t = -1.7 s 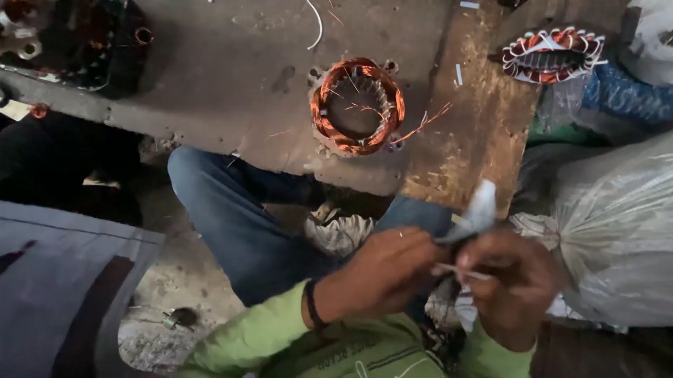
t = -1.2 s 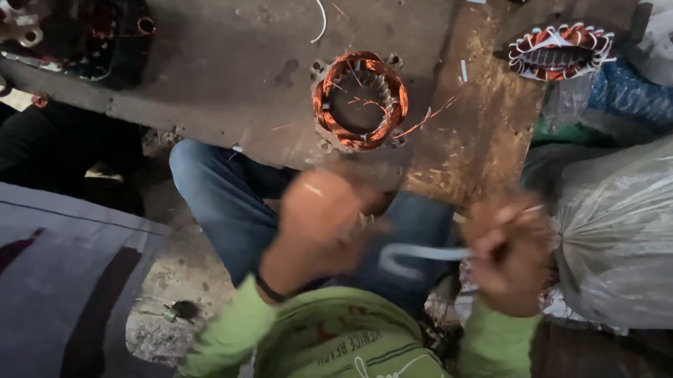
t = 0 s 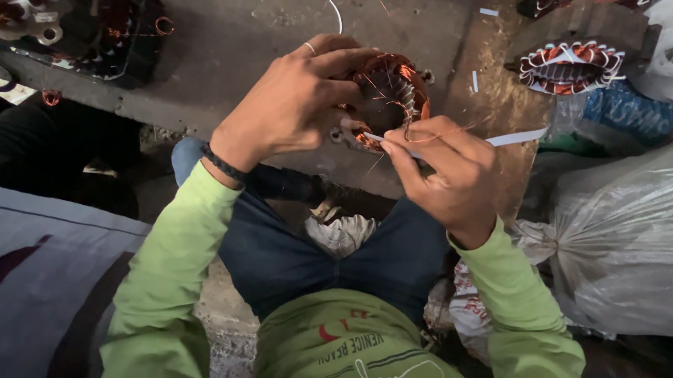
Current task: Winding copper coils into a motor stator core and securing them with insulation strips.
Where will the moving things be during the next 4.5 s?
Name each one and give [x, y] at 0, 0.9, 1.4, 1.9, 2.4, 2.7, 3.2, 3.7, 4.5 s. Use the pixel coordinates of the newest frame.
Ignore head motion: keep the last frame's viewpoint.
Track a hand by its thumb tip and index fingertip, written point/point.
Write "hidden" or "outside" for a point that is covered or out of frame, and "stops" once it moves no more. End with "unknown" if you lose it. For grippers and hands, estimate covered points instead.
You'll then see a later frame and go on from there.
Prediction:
round stator with copper windings: [383, 102] [387, 104] [390, 105] [399, 100] [398, 105] [398, 105] [399, 105] [394, 106] [402, 109]
long white insulation strip: [463, 148] [468, 153] [446, 157] [417, 174] [414, 160] [454, 130] [474, 107] [386, 150] [427, 156]
left hand: [344, 122]/[359, 101] [370, 138]/[377, 97] [373, 140]/[380, 96] [383, 136]/[378, 105] [381, 159]/[380, 135] [385, 154]/[381, 131] [386, 148]/[371, 101] [351, 141]/[327, 70] [382, 161]/[399, 142]
right hand: [389, 141]/[394, 131] [426, 151]/[429, 142] [388, 176]/[435, 61] [404, 172]/[432, 149] [439, 165]/[424, 154] [501, 130]/[476, 120] [479, 129]/[493, 108] [383, 213]/[406, 162] [443, 165]/[448, 157]

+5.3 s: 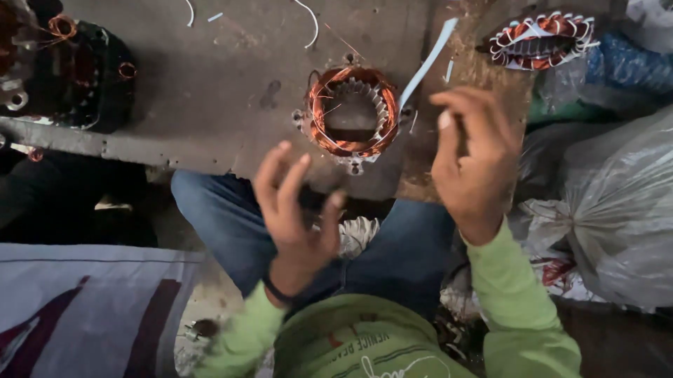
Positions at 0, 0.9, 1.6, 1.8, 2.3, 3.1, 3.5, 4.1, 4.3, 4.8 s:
round stator with copper windings: [352, 112] [352, 110] [352, 111] [352, 125] [352, 125] [353, 127] [353, 122] [352, 137] [344, 120] [345, 122]
long white insulation strip: [419, 76] [381, 158] [402, 97] [401, 89] [372, 174] [379, 158] [384, 150] hidden hidden hidden
left hand: [339, 190]/[303, 156] [348, 161]/[357, 141] [365, 167]/[351, 146] [361, 209]/[324, 173] [304, 150]/[288, 111] [358, 172]/[350, 156] [360, 168]/[348, 154] [375, 196]/[357, 137] [383, 173]/[350, 124] [373, 165]/[328, 81]
right hand: [454, 109]/[453, 97] [425, 159]/[409, 148] [438, 98]/[418, 91] [433, 118]/[436, 83] [391, 193]/[407, 165] [409, 149]/[393, 141] [422, 210]/[459, 174] [383, 149]/[407, 104] [379, 127]/[400, 96] [373, 82]/[380, 86]

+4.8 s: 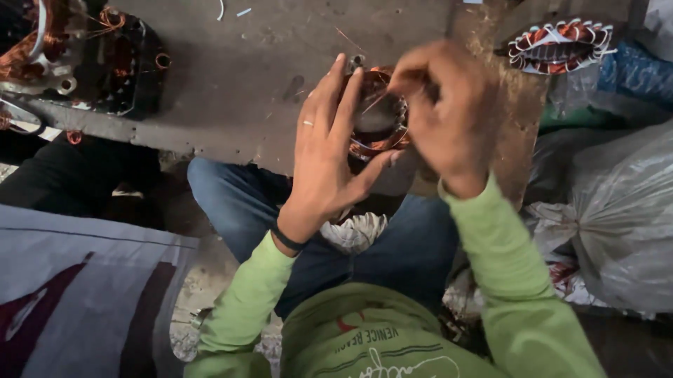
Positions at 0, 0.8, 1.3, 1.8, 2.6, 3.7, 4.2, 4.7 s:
round stator with copper windings: [368, 112] [365, 102] [365, 102] [365, 102] [365, 102] [370, 127] [361, 105] [358, 106]
left hand: [393, 156]/[356, 70] [301, 37]/[306, 22] [166, 226]/[156, 200] [303, 305]/[270, 268] [353, 176]/[357, 185] [331, 5]/[366, 3] outside [302, 70]/[305, 37]
right hand: [399, 73]/[406, 77] [466, 106]/[483, 74] [409, 138]/[421, 106] [589, 126]/[588, 118] [364, 170]/[423, 45] [387, 174]/[410, 82] [329, 159]/[386, 15] [397, 82]/[416, 107]

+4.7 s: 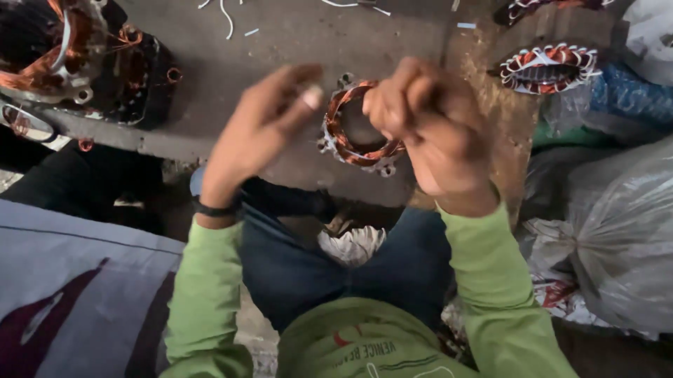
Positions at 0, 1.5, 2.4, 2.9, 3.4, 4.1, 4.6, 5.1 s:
left hand: [310, 87]/[314, 56] [381, 173]/[287, 112] [370, 72]/[375, 83] [115, 177]/[150, 147] [369, 175]/[389, 186] [363, 195]/[381, 176] [375, 194]/[393, 179] [378, 217]/[389, 184]
right hand: [403, 103]/[421, 127] [346, 175]/[341, 84] [509, 122]/[475, 115] [347, 155]/[358, 139] [418, 241]/[400, 242] [405, 206]/[399, 187] [414, 168]/[413, 158] [396, 184]/[396, 168]

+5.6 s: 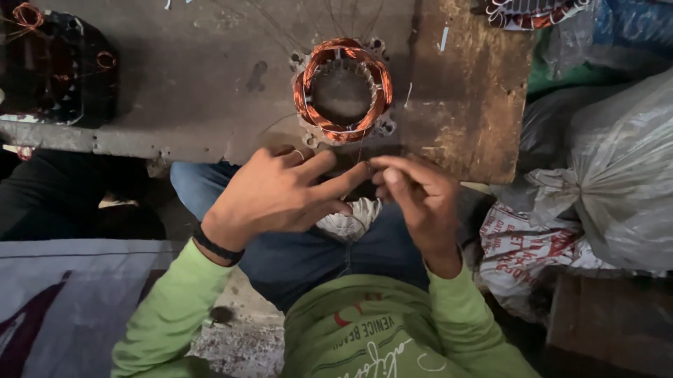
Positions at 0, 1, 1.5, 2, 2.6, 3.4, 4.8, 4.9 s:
round stator with copper windings: [343, 90] [343, 90] [331, 69] [330, 87] stops
left hand: [343, 209]/[366, 165] [323, 182]/[319, 151] [312, 136]/[299, 128] [349, 165]/[348, 159] [327, 185]/[285, 135] [343, 176]/[363, 161] [353, 174]/[374, 153] [365, 175]/[372, 150]
right hand: [390, 171]/[376, 161] [408, 150]/[399, 129] [399, 109]/[402, 95] [369, 137]/[364, 133] [391, 121]/[403, 93] [323, 130]/[325, 120] [393, 134]/[390, 127] [372, 154]/[375, 154]

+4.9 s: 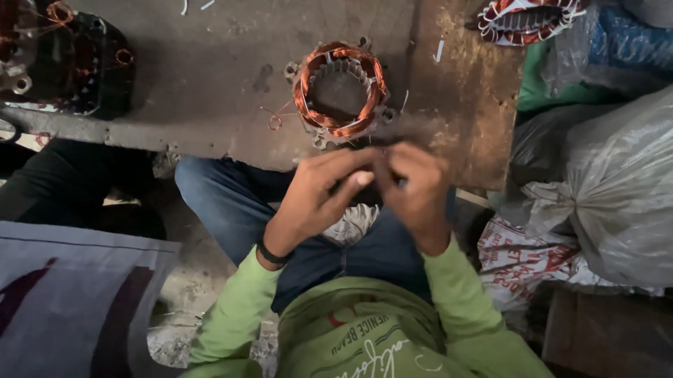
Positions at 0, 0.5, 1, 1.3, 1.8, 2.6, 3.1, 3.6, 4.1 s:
left hand: [369, 175]/[377, 151] [373, 200]/[378, 153] [363, 200]/[373, 153] [359, 195]/[358, 150] [290, 150]/[240, 76] [349, 140]/[385, 135] [372, 208]/[373, 201] [353, 172]/[379, 152] [369, 181]/[377, 154]
right hand: [377, 157]/[379, 156] [372, 168]/[373, 160] [388, 156]/[373, 151] [411, 144]/[391, 141] [345, 184]/[361, 143] [394, 201]/[382, 191] [366, 171]/[374, 146] [408, 191]/[402, 180] [399, 164]/[396, 155]

